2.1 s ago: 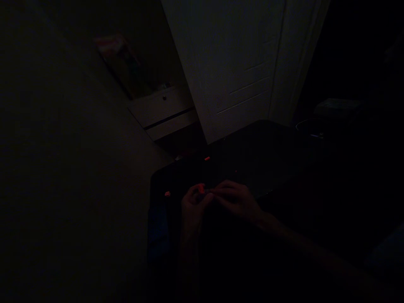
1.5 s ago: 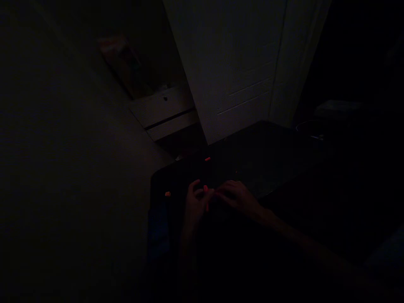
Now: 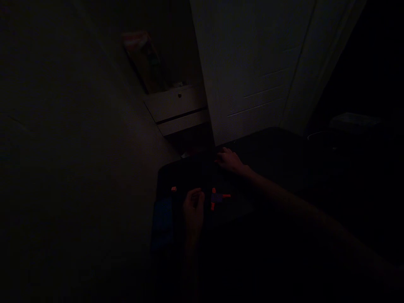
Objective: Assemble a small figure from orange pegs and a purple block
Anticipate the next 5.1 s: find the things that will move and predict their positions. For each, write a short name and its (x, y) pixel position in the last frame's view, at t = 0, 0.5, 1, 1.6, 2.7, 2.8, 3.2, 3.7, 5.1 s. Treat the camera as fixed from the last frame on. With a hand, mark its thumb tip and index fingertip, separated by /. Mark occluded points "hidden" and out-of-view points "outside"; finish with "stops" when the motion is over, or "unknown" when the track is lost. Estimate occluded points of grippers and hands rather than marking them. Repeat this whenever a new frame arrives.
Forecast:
orange peg: (213, 175) (209, 187) (213, 192) (215, 195) (213, 196) (213, 195) (213, 198) (213, 200) (218, 193)
left hand: (203, 193)/(200, 190) (207, 190)/(205, 187) (211, 193)/(210, 192) (214, 198)/(212, 196) (212, 198)/(209, 198) (211, 197)/(207, 196) (212, 200)/(209, 197) (215, 205)/(210, 199) (218, 198)/(217, 195)
right hand: (217, 161)/(217, 159) (211, 189)/(207, 187) (216, 193)/(213, 196) (219, 200)/(216, 201) (214, 200)/(215, 201) (214, 198)/(215, 200) (231, 177)/(235, 177) (244, 174)/(240, 174) (220, 194)/(218, 196)

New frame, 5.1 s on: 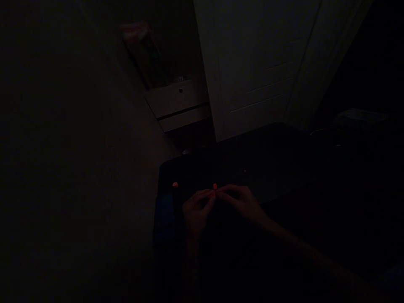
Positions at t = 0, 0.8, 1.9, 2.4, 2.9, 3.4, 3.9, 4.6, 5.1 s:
orange peg: (215, 194) (214, 193) (215, 196) (215, 195) (216, 196) (217, 193) (233, 188) (229, 194) (225, 194)
left hand: (215, 197)/(214, 194) (214, 194)/(212, 191) (213, 197)/(213, 195) (213, 196)/(213, 195) (215, 197)/(215, 196) (214, 197)/(213, 191) (209, 192)/(207, 189) (220, 192)/(213, 192) (221, 191)/(217, 191)
right hand: (217, 194)/(215, 196) (218, 197)/(214, 195) (219, 201)/(215, 198) (219, 200)/(215, 198) (220, 201)/(216, 200) (221, 200)/(214, 192) (232, 192)/(230, 190) (229, 199)/(223, 196) (227, 196)/(224, 195)

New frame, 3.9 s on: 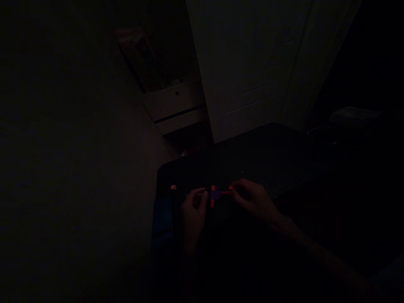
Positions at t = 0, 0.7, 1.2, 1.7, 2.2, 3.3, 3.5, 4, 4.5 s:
orange peg: (231, 189) (228, 195) (223, 195) (223, 193) (225, 192) (226, 189) (225, 192) stops
left hand: (207, 193)/(205, 190) (218, 193)/(211, 193) (219, 191)/(215, 191) (217, 190)/(214, 189) (219, 191)/(214, 188) (219, 192)/(214, 188) (218, 191)/(214, 188) (220, 190)/(213, 186) (209, 188)/(196, 181)
right hand: (230, 192)/(228, 190) (227, 200)/(222, 197) (225, 196)/(223, 196) (226, 195)/(224, 193) (224, 192)/(231, 186) (225, 191)/(225, 189) (227, 192)/(224, 189) stops

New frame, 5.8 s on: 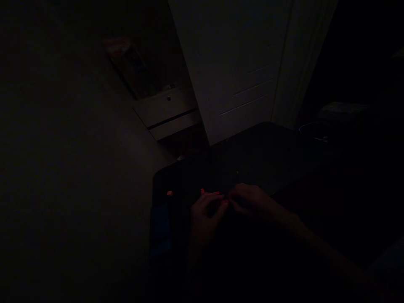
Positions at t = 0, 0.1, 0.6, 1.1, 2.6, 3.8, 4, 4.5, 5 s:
orange peg: (225, 199) (225, 200) (224, 202) (221, 202) (217, 197) (219, 197) (215, 196) (214, 195) (217, 194)
left hand: (226, 203)/(225, 199) (226, 202)/(226, 200) (228, 203)/(225, 201) (226, 203)/(223, 199) (220, 199)/(217, 195) (223, 200)/(220, 196) (217, 198)/(214, 195) (209, 193)/(209, 191) (217, 194)/(212, 188)
right hand: (231, 202)/(227, 201) (231, 202)/(227, 202) (230, 200)/(229, 203) (230, 201)/(225, 200) (237, 175)/(233, 176) (223, 194)/(223, 196) (231, 178)/(230, 181) (240, 174)/(236, 174) (218, 195)/(216, 194)

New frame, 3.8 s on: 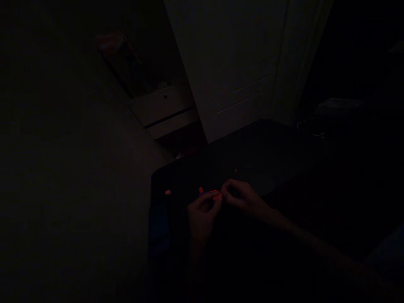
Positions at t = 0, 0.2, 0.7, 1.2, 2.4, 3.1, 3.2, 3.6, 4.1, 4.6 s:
orange peg: (217, 196) (214, 195) (213, 194) (215, 192) (225, 195) (220, 193) (221, 194) (221, 192) stops
left hand: (221, 198)/(219, 195) (215, 197)/(212, 193) (208, 192)/(208, 190) (215, 193)/(210, 187) (207, 190)/(199, 188) (212, 188)/(207, 188) (212, 188)/(207, 188) (213, 189)/(208, 189) (214, 189)/(207, 188) (218, 189)/(210, 188)
right hand: (222, 193)/(222, 195) (230, 176)/(229, 179) (239, 171)/(234, 172) (216, 194)/(214, 193) (223, 198)/(222, 193) (222, 195)/(221, 193) (221, 195)/(222, 191) (222, 193)/(222, 189) stops

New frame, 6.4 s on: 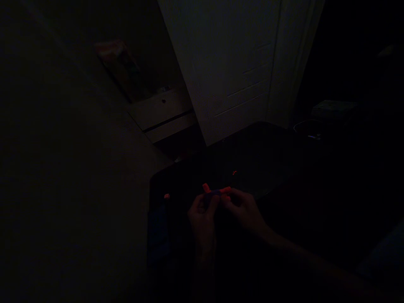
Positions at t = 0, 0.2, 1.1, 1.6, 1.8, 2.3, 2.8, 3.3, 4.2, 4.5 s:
right hand: (220, 198)/(217, 196) (219, 197)/(218, 196) (226, 205)/(220, 201) (224, 202)/(222, 198) (223, 201)/(222, 196) (220, 200)/(220, 197) (224, 204)/(219, 199) (227, 205)/(219, 202) (222, 199)/(220, 196) (220, 198)/(220, 197)

